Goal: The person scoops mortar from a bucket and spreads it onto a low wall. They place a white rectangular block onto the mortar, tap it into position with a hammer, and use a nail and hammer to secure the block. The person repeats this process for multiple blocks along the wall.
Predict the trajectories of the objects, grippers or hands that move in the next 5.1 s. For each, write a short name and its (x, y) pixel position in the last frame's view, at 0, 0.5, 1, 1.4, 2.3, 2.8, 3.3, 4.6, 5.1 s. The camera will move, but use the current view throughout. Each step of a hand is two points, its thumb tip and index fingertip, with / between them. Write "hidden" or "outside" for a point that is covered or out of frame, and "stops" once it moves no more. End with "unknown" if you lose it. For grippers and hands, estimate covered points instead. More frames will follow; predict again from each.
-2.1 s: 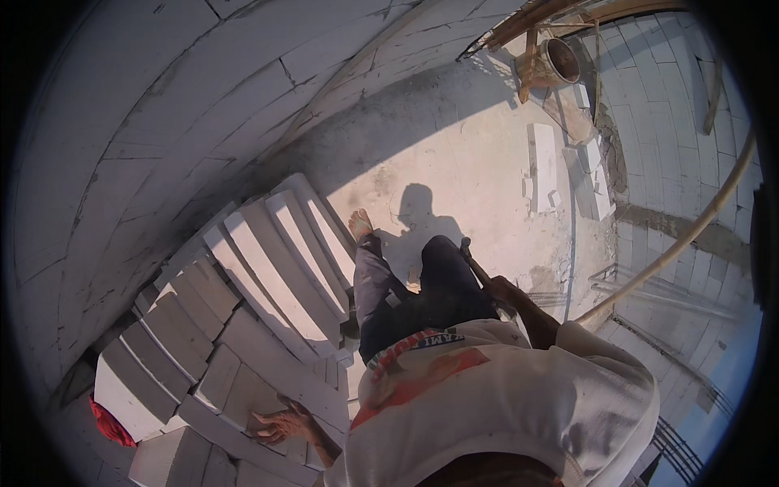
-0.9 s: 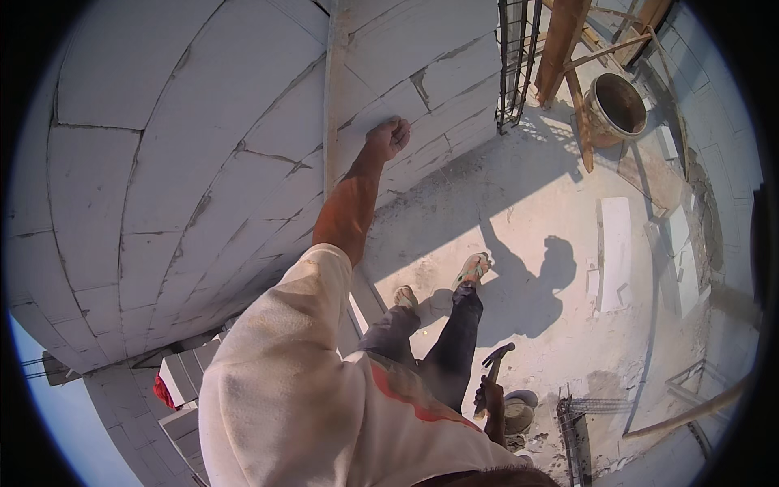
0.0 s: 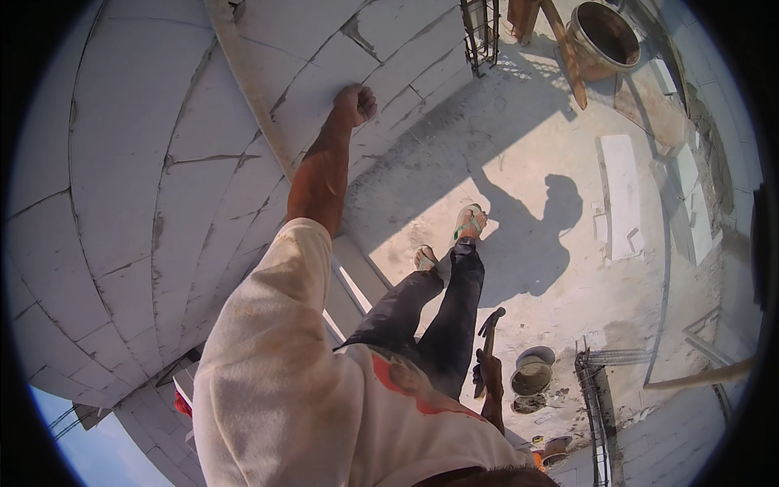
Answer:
claw hammer with wooden handle: (488, 341) (506, 295) (493, 235) (515, 202) (425, 117) (322, 51) (310, 45) (529, 256) (391, 354)
thin white string line: hidden hidden hidden (350, 151) (347, 142) hidden hidden (368, 116) (441, 180)
small nail tied to string: hidden (369, 93) (388, 120) (313, 59) (295, 17) (289, 13) (288, 21) (251, 30) hidden
left hand: (361, 85)/(366, 89) (372, 92)/(374, 97) (362, 113)/(378, 108) (257, 55)/(272, 51) (239, 22)/(252, 20) (231, 19)/(245, 17) (238, 27)/(239, 27) (410, 144)/(399, 120) (471, 231)/(496, 216)
right hand: (479, 350)/(478, 362) (499, 303)/(499, 318) (485, 260)/(492, 276) (495, 246)/(499, 245) (394, 172)/(404, 152) (292, 93)/(299, 55) (305, 81)/(295, 45) (516, 277)/(525, 269) (382, 344)/(381, 342)

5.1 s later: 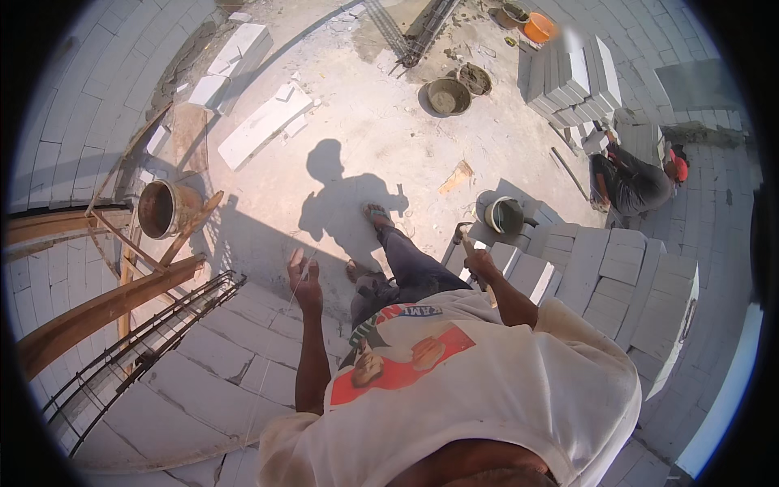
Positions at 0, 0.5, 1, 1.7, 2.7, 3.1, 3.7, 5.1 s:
claw hammer with wooden handle: (470, 250) (481, 242) (490, 236) hidden (567, 92) (575, 48) outside outside
thin white string line: (292, 298) hidden hidden hidden outside outside outside outside
left hand: (313, 263)/(297, 251) (396, 107)/(373, 95) (453, 45)/(437, 39) (486, 2)/outside outside outside outside outside
right hand: (462, 262)/(464, 263) (477, 277)/(485, 273) (484, 242)/(483, 243) (549, 129)/(546, 131) (564, 87)/(562, 90) (572, 50)/(573, 53) outside outside

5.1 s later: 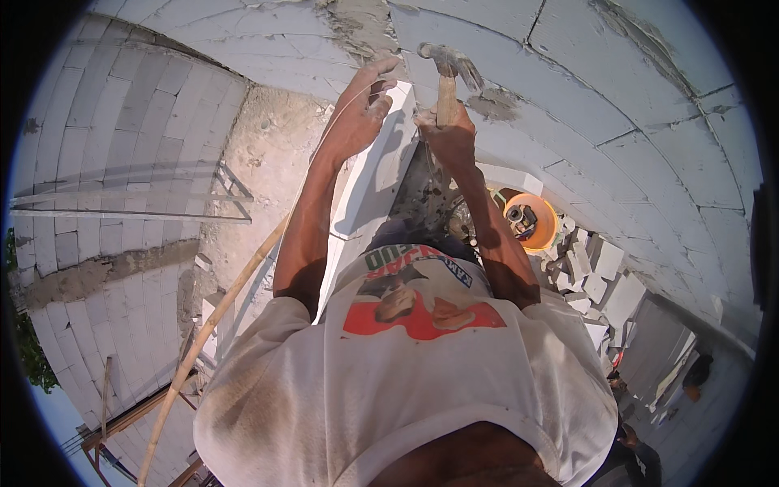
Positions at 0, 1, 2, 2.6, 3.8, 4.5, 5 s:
claw hammer with wooden handle: (446, 97) (470, 111) hidden (502, 163) (498, 80) outside (429, 7)
thin white string line: (340, 114) (335, 71) (393, 166) (366, 43) (357, 28) (367, 41) (356, 44)
small nail tied to string: (397, 63) (375, 24) (464, 70) (402, 6) (392, 2) outside (394, 3)
left hand: (392, 89)/(397, 65) (370, 24)/(364, 21) (476, 81)/(466, 75) (407, 4)/(397, 6) (389, 1)/outside (399, 4)/outside (394, 1)/outside
right hand: (420, 118)/(434, 111) (441, 133)/(457, 131) (463, 161)/(470, 160) (492, 183)/(498, 183) (489, 94)/(495, 103) (417, 9)/(435, 7) (439, 27)/(450, 19)

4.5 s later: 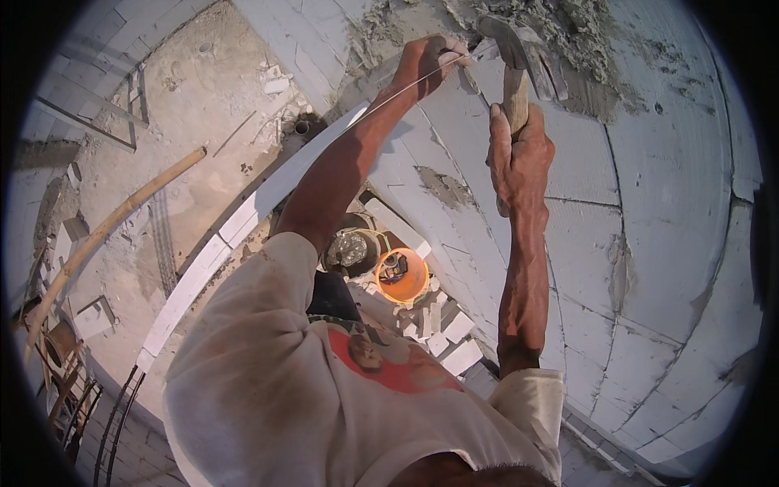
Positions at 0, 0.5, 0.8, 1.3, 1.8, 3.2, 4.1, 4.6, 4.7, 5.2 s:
claw hammer with wooden handle: (515, 97) (487, 95) (485, 94) (503, 109) (390, 259) (308, 321) (296, 307) (301, 312) (302, 313) (347, 289)
thin white string line: (408, 88) (401, 90) (400, 92) (393, 102) stops
long steel nail: hidden hidden hidden hidden hidden hidden hidden (341, 215) (347, 215) (345, 120)
left hand: (458, 57)/(463, 53) (461, 56)/(457, 48) (455, 51)/(454, 43) (383, 168)/(378, 153) (297, 284)/(291, 276) (316, 225)/(314, 224) (350, 213)/(347, 206) (338, 226)/(341, 221) (345, 225)/(348, 219) (356, 130)/(355, 127)
right hand: (494, 113)/(503, 117) (479, 123)/(493, 120) (479, 121)/(493, 119) (484, 115)/(495, 117) (382, 263)/(383, 268) (303, 323)/(300, 321) (291, 309)/(290, 311) (295, 314)/(295, 315) (296, 316)/(296, 318) (336, 296)/(336, 297)

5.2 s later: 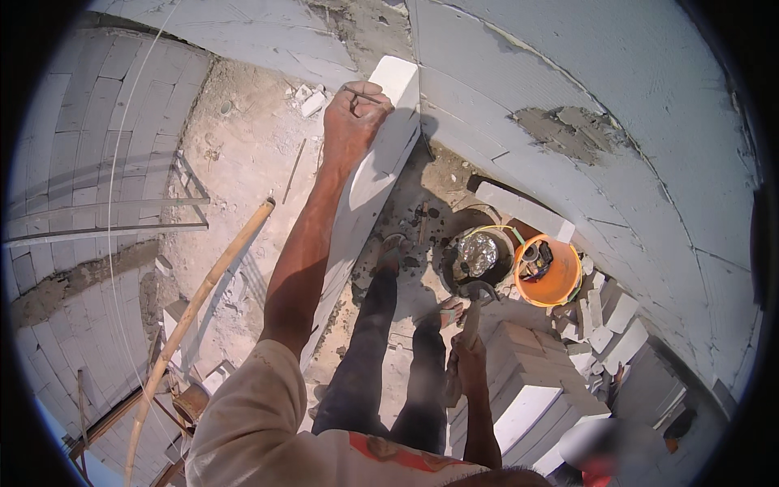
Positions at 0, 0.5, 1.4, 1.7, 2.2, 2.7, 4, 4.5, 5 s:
claw hammer with wooden handle: (470, 326) (501, 220) (419, 119) (417, 124) (424, 104) (430, 97) (433, 107) (446, 91) (459, 99)
long steel nail: (363, 96) (382, 69) (384, 74) (386, 73) (382, 72) hidden hidden hidden hidden
left hand: (386, 102)/(384, 99) (389, 71)/(387, 67) (396, 80)/(394, 77) (395, 75)/(394, 72) (397, 77)/(389, 69) (403, 128)/(370, 107) (394, 126)/(365, 107) (393, 133)/(363, 110) (396, 122)/(365, 102)
right hand: (456, 339)/(457, 341) (467, 248)/(474, 228) (401, 143)/(430, 131) (400, 141)/(430, 129) (405, 127)/(441, 117) (415, 121)/(445, 110) (418, 116)/(446, 108) (423, 103)/(454, 112) (446, 112)/(469, 122)

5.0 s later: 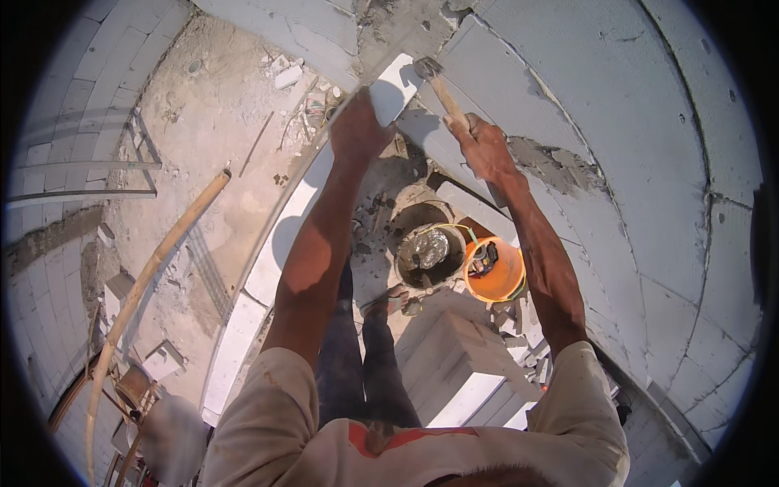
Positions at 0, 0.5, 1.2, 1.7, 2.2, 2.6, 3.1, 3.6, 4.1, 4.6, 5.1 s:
claw hammer with wooden handle: (448, 103) (422, 354) (402, 370) (410, 339) (440, 315) (440, 315) (440, 315) hidden hidden hidden hidden
steel trowel with wooden handle: hidden (423, 279) (423, 279) (423, 279) (413, 270) (434, 262) (423, 255) (425, 231) (426, 61) (381, 135) (372, 257)
left hand: (393, 118)/(366, 92) (418, 94)/(381, 63) (404, 75)/(366, 47) (332, 369)/(309, 337) (338, 358)/(317, 340) (333, 357)/(314, 341) (329, 358)/(312, 341) (333, 352)/(319, 341) stops
right hand: (448, 122)/(462, 132) (421, 350)/(419, 365) (402, 376)/(401, 381) (403, 356)/(412, 354) (407, 274)/(413, 279) (430, 281)/(432, 286) (406, 273)/(407, 273) (410, 254)/(410, 254) (415, 119)/(429, 107) (397, 183)/(403, 165) (384, 293)/(390, 275)

